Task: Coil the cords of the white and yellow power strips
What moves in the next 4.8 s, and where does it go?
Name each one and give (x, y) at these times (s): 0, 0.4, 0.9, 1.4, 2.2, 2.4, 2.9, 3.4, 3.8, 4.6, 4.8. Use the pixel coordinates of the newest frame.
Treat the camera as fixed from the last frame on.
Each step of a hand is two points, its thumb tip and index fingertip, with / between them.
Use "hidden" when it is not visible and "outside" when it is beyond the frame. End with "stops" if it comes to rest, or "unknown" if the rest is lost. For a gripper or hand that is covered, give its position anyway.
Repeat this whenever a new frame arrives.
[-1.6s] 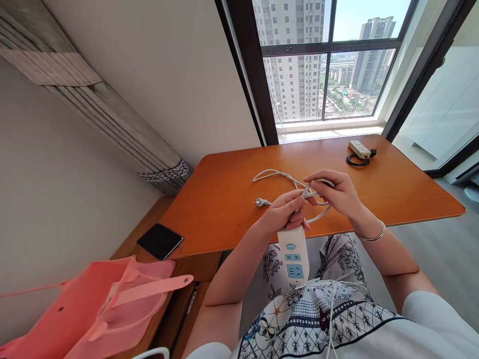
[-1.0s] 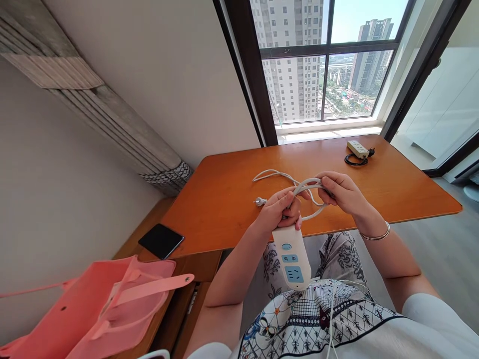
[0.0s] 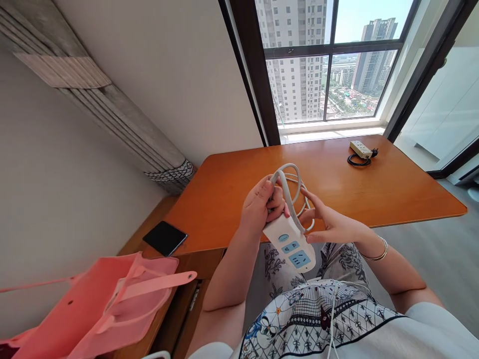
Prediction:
white power strip with cord: (290, 244) (275, 270) (269, 285) (290, 247) (290, 227) (293, 234) (285, 262) (284, 262) (284, 264) (289, 257) (291, 256)
left hand: (271, 177)/(281, 185) (251, 174)/(259, 197) (242, 185)/(257, 204) (245, 178)/(260, 198) (290, 197)/(297, 202) (296, 198)/(303, 206) (311, 207)/(312, 223) (313, 214)/(311, 227) (314, 231)/(309, 228) (292, 204)/(292, 210) (294, 208)/(294, 211)
right hand: (308, 241)/(297, 192) (325, 178)/(317, 183) (312, 184)/(305, 188) (298, 217)/(291, 209) (310, 214)/(309, 218) (301, 218)/(309, 227) (303, 221)/(302, 201) (311, 219)/(315, 210) (313, 221)/(313, 212) (319, 189)/(312, 202) (319, 184)/(318, 204)

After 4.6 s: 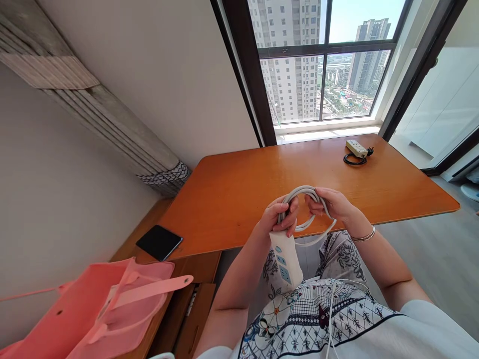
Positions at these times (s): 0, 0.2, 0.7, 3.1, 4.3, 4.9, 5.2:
white power strip with cord: (286, 258) (288, 257) (281, 252) (206, 240) (270, 248) (275, 247) (287, 230)
left hand: (288, 205)/(288, 211) (290, 209)/(290, 212) (287, 198)/(298, 212) (147, 190)/(152, 174) (210, 175)/(227, 188) (215, 172)/(236, 189) (248, 179)/(256, 197)
right hand: (315, 189)/(308, 203) (315, 184)/(314, 204) (313, 187)/(318, 203) (385, 178)/(391, 184) (337, 202)/(331, 197) (312, 219)/(306, 214) (313, 221)/(304, 218)

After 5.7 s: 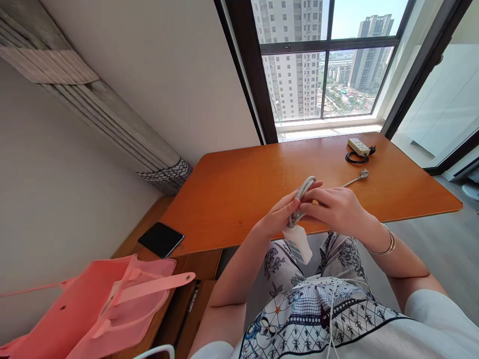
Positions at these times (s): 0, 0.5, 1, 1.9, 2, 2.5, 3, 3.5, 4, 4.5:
white power strip with cord: (298, 243) (291, 256) (277, 269) (281, 265) (282, 269) (285, 267) (289, 263) (289, 252) (298, 248) (300, 248)
left hand: (299, 199)/(316, 195) (311, 210)/(318, 229) (298, 227)/(296, 230) (273, 201)/(276, 207) (270, 203)/(274, 210) (273, 199)/(275, 206) (277, 205)/(278, 206) (280, 178)/(295, 205) (282, 188)/(296, 205) (284, 199)/(300, 203)
right hand: (303, 209)/(305, 210) (307, 217)/(305, 204) (319, 209)/(312, 203) (315, 189)/(302, 172) (315, 189)/(302, 179) (318, 191)/(305, 188) (320, 184)/(300, 194) (322, 183)/(304, 194) (327, 177)/(314, 190) (326, 181)/(319, 192)

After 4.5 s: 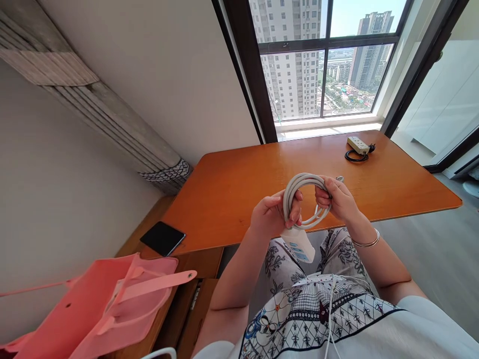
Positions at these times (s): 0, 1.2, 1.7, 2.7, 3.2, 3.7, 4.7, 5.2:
white power strip with cord: (299, 244) (299, 241) (291, 258) (284, 257) (283, 256) (294, 252) (287, 225) (284, 249)
left hand: (282, 196)/(298, 200) (287, 194)/(301, 186) (292, 199)/(295, 217) (290, 192)/(295, 209) (282, 187)/(283, 205) unknown
right hand: (324, 178)/(317, 189) (338, 173)/(323, 180) (328, 178)/(314, 184) (306, 182)/(301, 172) (312, 187)/(302, 183) (311, 195)/(296, 196) (309, 213)/(308, 214) (299, 206)/(293, 189)

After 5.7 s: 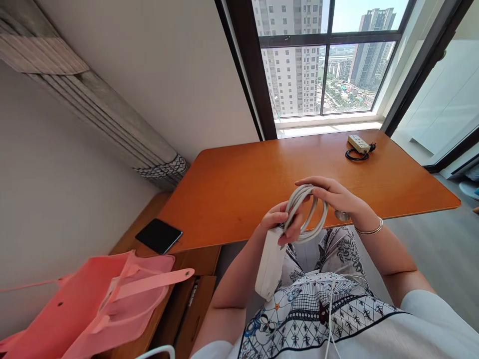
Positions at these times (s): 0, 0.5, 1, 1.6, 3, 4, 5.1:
white power strip with cord: (271, 262) (275, 260) (271, 258) (272, 254) (277, 252) (287, 234) (294, 249)
left hand: (286, 214)/(292, 217) (297, 218)/(301, 217) (279, 201)/(280, 206) (286, 201)/(301, 192) (295, 201)/(307, 195) (293, 194)/(291, 194) (303, 206)/(309, 202)
right hand: (308, 189)/(294, 187) (311, 185)/(316, 199) (316, 197)/(305, 198) (321, 194)/(309, 198) (319, 196)/(311, 206) (318, 205)/(316, 196) (316, 194)/(306, 185)

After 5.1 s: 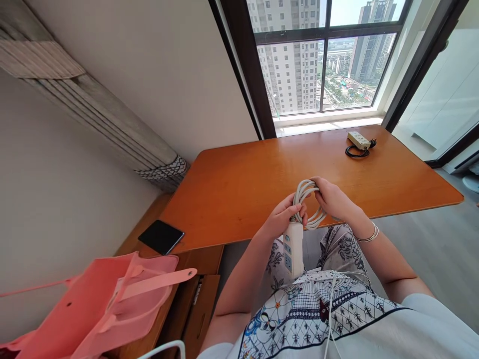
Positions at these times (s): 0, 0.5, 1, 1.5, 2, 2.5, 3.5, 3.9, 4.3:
white power strip with cord: (293, 248) (287, 253) (288, 251) (286, 245) (285, 241) (283, 221) (304, 208) (306, 206) (311, 204)
left hand: (302, 205)/(308, 201) (300, 208)/(306, 199) (299, 201)/(308, 192) (293, 198)/(296, 195) (294, 197)/(294, 193) (289, 207)/(291, 196) (303, 200)/(301, 196) (305, 199)/(300, 195) (310, 200)/(304, 195)
right hand: (315, 192)/(305, 183) (310, 190)/(305, 185) (312, 185)/(306, 181) (318, 197)/(307, 192) (316, 199)/(309, 194) (322, 191)/(318, 184) (319, 193)/(314, 185) (321, 199)/(319, 191) (316, 204)/(325, 192)

